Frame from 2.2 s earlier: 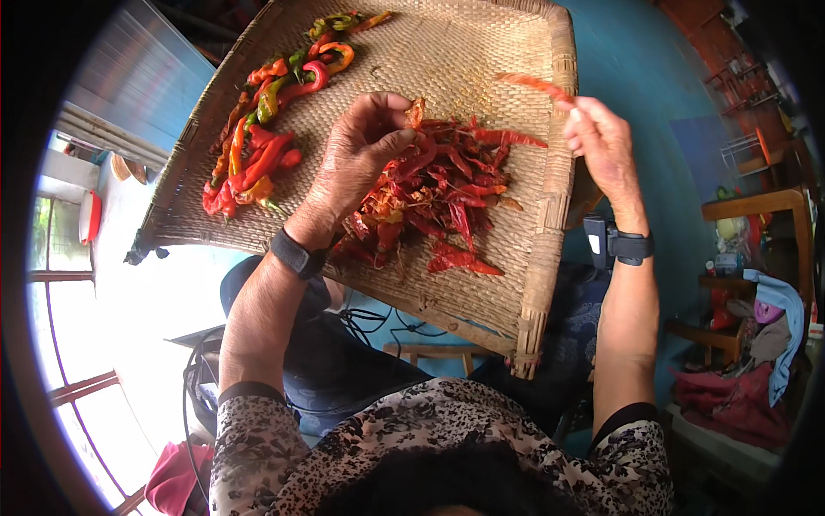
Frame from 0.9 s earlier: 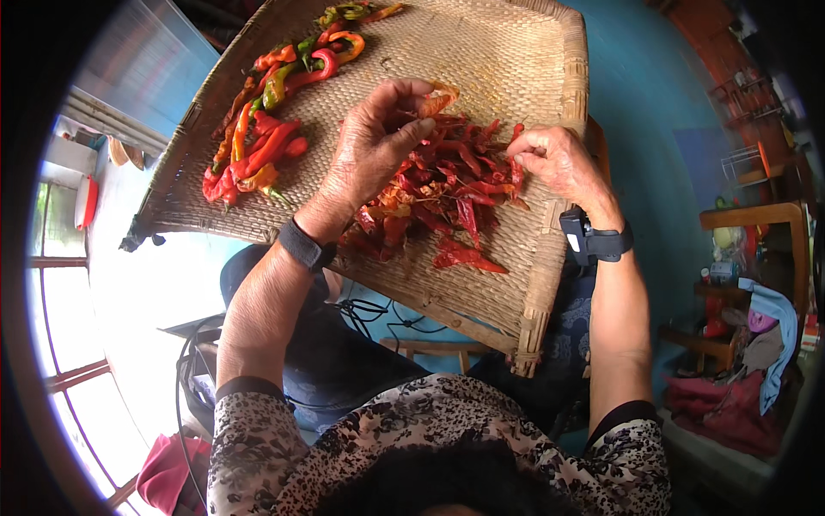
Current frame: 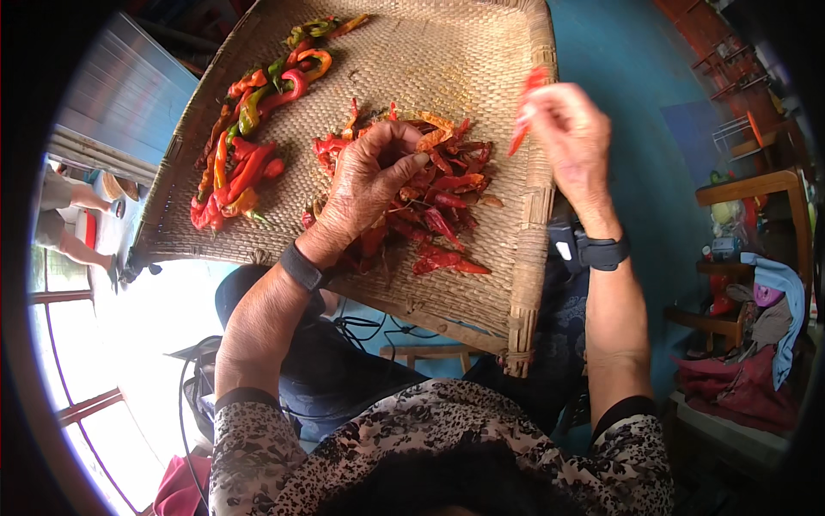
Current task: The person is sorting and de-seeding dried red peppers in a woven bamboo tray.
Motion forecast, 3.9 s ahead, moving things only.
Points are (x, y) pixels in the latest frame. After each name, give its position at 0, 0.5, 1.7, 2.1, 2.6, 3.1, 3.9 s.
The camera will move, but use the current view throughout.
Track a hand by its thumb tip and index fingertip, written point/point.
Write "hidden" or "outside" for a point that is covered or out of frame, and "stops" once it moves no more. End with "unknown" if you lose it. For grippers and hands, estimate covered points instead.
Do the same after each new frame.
short dried red pepper: hidden hidden (434, 163) (454, 151) (580, 119) hidden hidden
dried tan pepper: hidden hidden hidden hidden hidden (471, 181) (463, 160)
left hand: (423, 157)/(423, 145) (434, 166)/(433, 155) (431, 184)/(434, 158) (440, 163)/(436, 154) (439, 202)/(451, 188) (433, 176)/(435, 164) (433, 180)/(430, 171)
right hand: (532, 107)/(531, 106) (480, 150)/(484, 121) (508, 143)/(506, 120) (458, 144)/(456, 145) (590, 105)/(593, 108) (456, 179)/(446, 154) (531, 136)/(534, 106)

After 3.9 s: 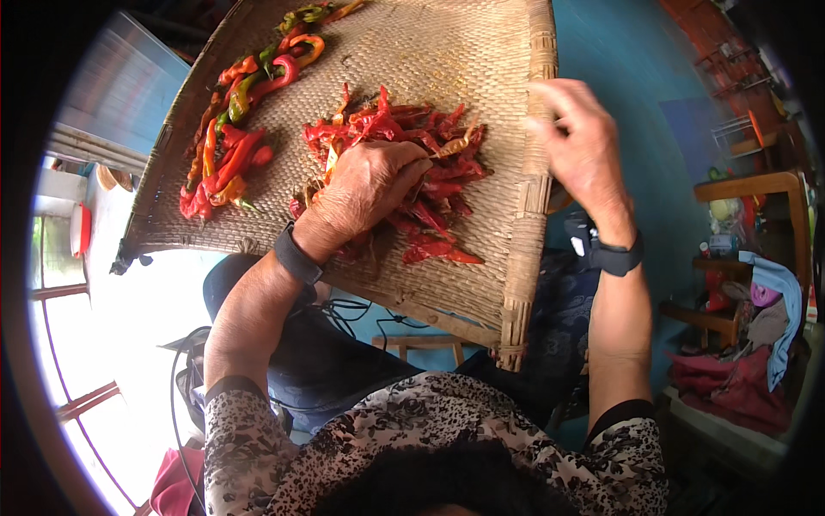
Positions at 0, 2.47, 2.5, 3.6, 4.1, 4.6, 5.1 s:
curved dried red pepper: hidden hidden hidden (445, 127) (596, 82) hidden hidden
tapered dried red pepper: (441, 252) (441, 252) (441, 252) (441, 252) (455, 253) (451, 207) (419, 134)
left hand: (424, 167)/(421, 157) (416, 201)/(437, 189) (415, 201)/(437, 189) (432, 162)/(446, 150) (440, 253)/(454, 219) (425, 210)/(430, 199) (416, 148)/(425, 132)
right hand: (526, 122)/(529, 91) (488, 193)/(489, 189) (489, 196)/(491, 191) (452, 150)/(454, 134) (595, 80)/(597, 86) (546, 99)/(546, 84) (426, 152)/(424, 139)

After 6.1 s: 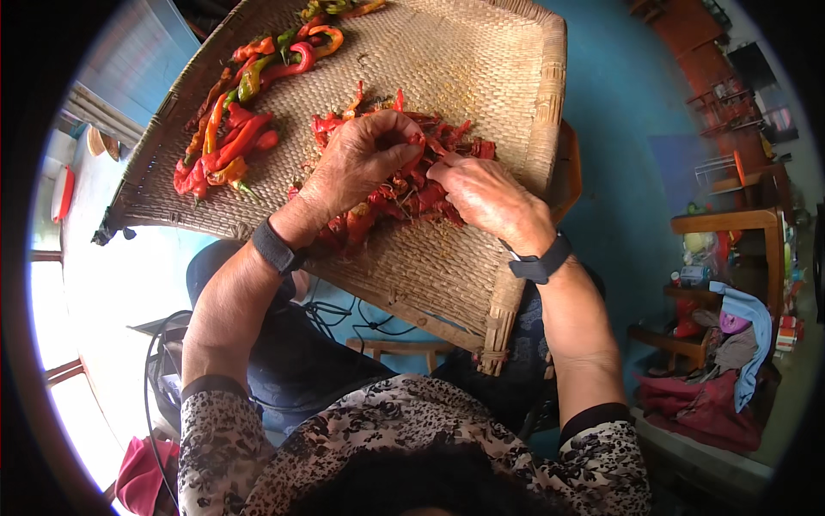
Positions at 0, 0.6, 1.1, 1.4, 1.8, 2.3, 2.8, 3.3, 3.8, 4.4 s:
dried red pepper: (436, 146) (551, 96) hidden hidden hidden hidden hidden hidden hidden hidden
small yellow pepper scrap: hidden hidden hidden hidden hidden (492, 143) (584, 133) hidden hidden hidden
thin dried yellowish pepper: hidden hidden hidden hidden hidden hidden (417, 108) (455, 156) (614, 124) hidden
left hand: (415, 150)/(417, 143) (385, 126)/(386, 123) (326, 196)/(336, 115) (346, 230)/(342, 146) (416, 186)/(422, 135) (385, 121)/(398, 101) (403, 127)/(409, 118) (448, 165)/(448, 158) (425, 192)/(433, 163) (428, 161)/(427, 156)
right hand: (457, 191)/(443, 181) (548, 120)/(553, 116) (511, 150)/(511, 130) (463, 189)/(458, 170) (442, 195)/(442, 170) (502, 130)/(494, 114) (590, 125)/(595, 117) (462, 159)/(461, 153) (631, 124)/(631, 130) (498, 171)/(500, 139)

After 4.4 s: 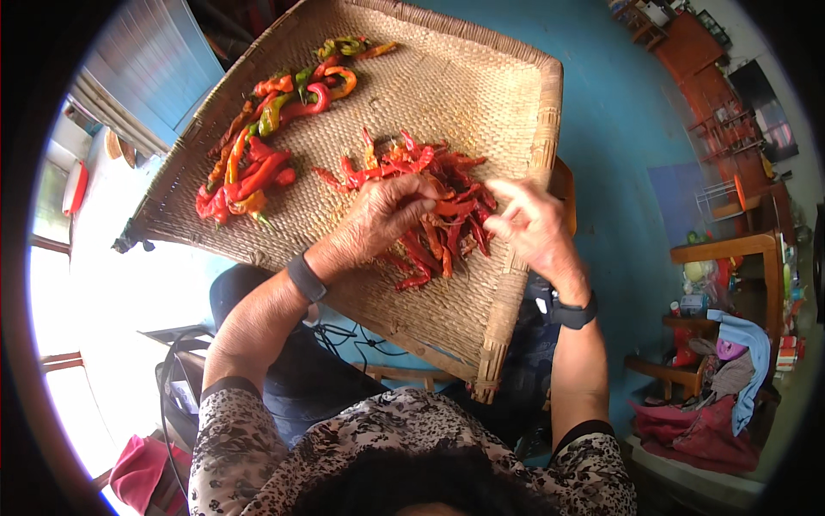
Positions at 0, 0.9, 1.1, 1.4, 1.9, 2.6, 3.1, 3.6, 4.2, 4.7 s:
dried orange-red pepper: (451, 206) (597, 161) (569, 193) hidden hidden hidden hidden hidden hidden hidden
dried red pepper with stem: hidden hidden (438, 215) (452, 204) (617, 166) hidden hidden hidden hidden hidden
dried brownish pepper with stem: hidden hidden hidden hidden hidden (424, 194) (478, 181) (564, 190) hidden hidden
narrow dried red pepper: hidden hidden hidden hidden hidden hidden hidden hidden (440, 228) (428, 214)
left hand: (430, 206)/(429, 201) (396, 244)/(410, 235) (403, 217)/(407, 212) (431, 213)/(432, 213) (411, 232)/(427, 214) (427, 212)/(420, 212) (414, 179)/(416, 161) (430, 163)/(417, 142) (422, 229)/(428, 216) (432, 212)/(430, 204)
right hand: (493, 216)/(496, 186) (596, 176)/(594, 180) (585, 191)/(590, 181) (464, 223)/(460, 197) (614, 161)/(609, 161) (441, 225)/(446, 189) (483, 179)/(479, 181) (574, 185)/(583, 188) (456, 218)/(453, 199) (452, 216)/(457, 212)

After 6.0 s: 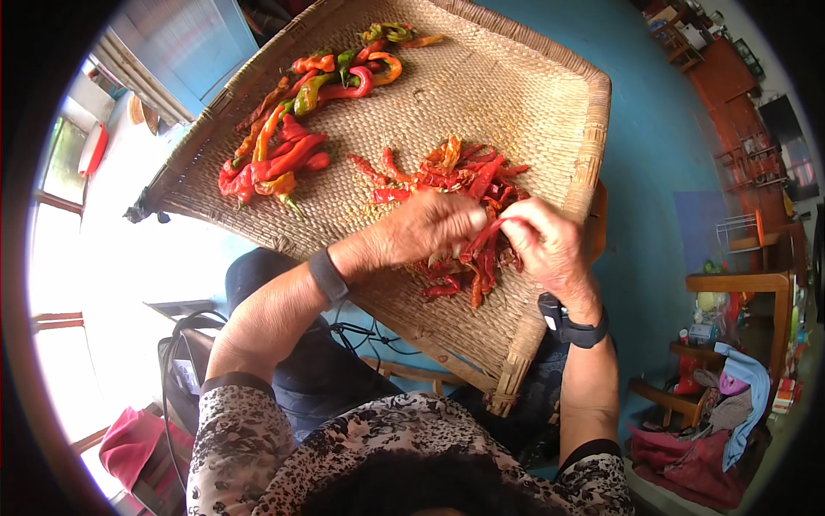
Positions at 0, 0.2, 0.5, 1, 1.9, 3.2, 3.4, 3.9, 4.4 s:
narrow dried red pepper: (485, 236) (614, 168) (609, 198) hidden hidden hidden hidden hidden hidden
long dried red pepper: hidden hidden hidden (437, 176) (453, 173) (491, 210) (528, 174) hidden hidden
left hand: (482, 212)/(471, 227) (413, 185)/(421, 153) (382, 202)/(412, 167) (399, 193)/(404, 184) (454, 202)/(456, 198) (473, 226)/(480, 214) (462, 215)/(471, 200) (450, 197)/(459, 186) (450, 210)/(459, 194)
right hand: (512, 217)/(513, 209) (627, 178)/(625, 176) (636, 197)/(640, 194) (570, 188)/(573, 181) (499, 220)/(503, 211) (492, 211)/(491, 198) (561, 188)/(559, 174) (608, 201)/(622, 187) (548, 194)/(551, 183)

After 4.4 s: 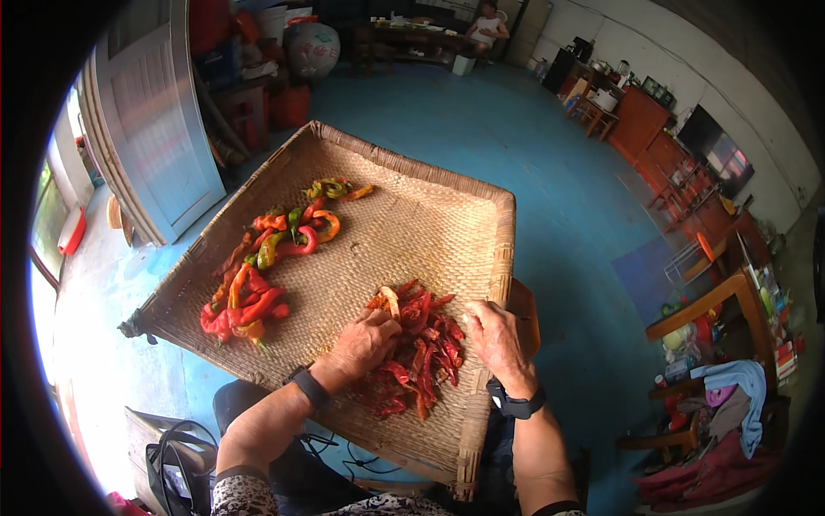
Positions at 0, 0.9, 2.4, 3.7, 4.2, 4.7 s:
broad dried red pepper: hidden hidden hidden hidden (390, 340) (368, 288)
left hand: (392, 344)/(397, 329) (393, 352)/(402, 334) (432, 330)/(426, 298) (373, 329)/(381, 312) (396, 340)/(402, 325) (384, 307)/(384, 301)
right hand: (469, 316)/(469, 307) (412, 345)/(417, 332) (493, 311)/(498, 297) (411, 354)/(408, 341) (409, 340)/(407, 322) (434, 314)/(444, 314)

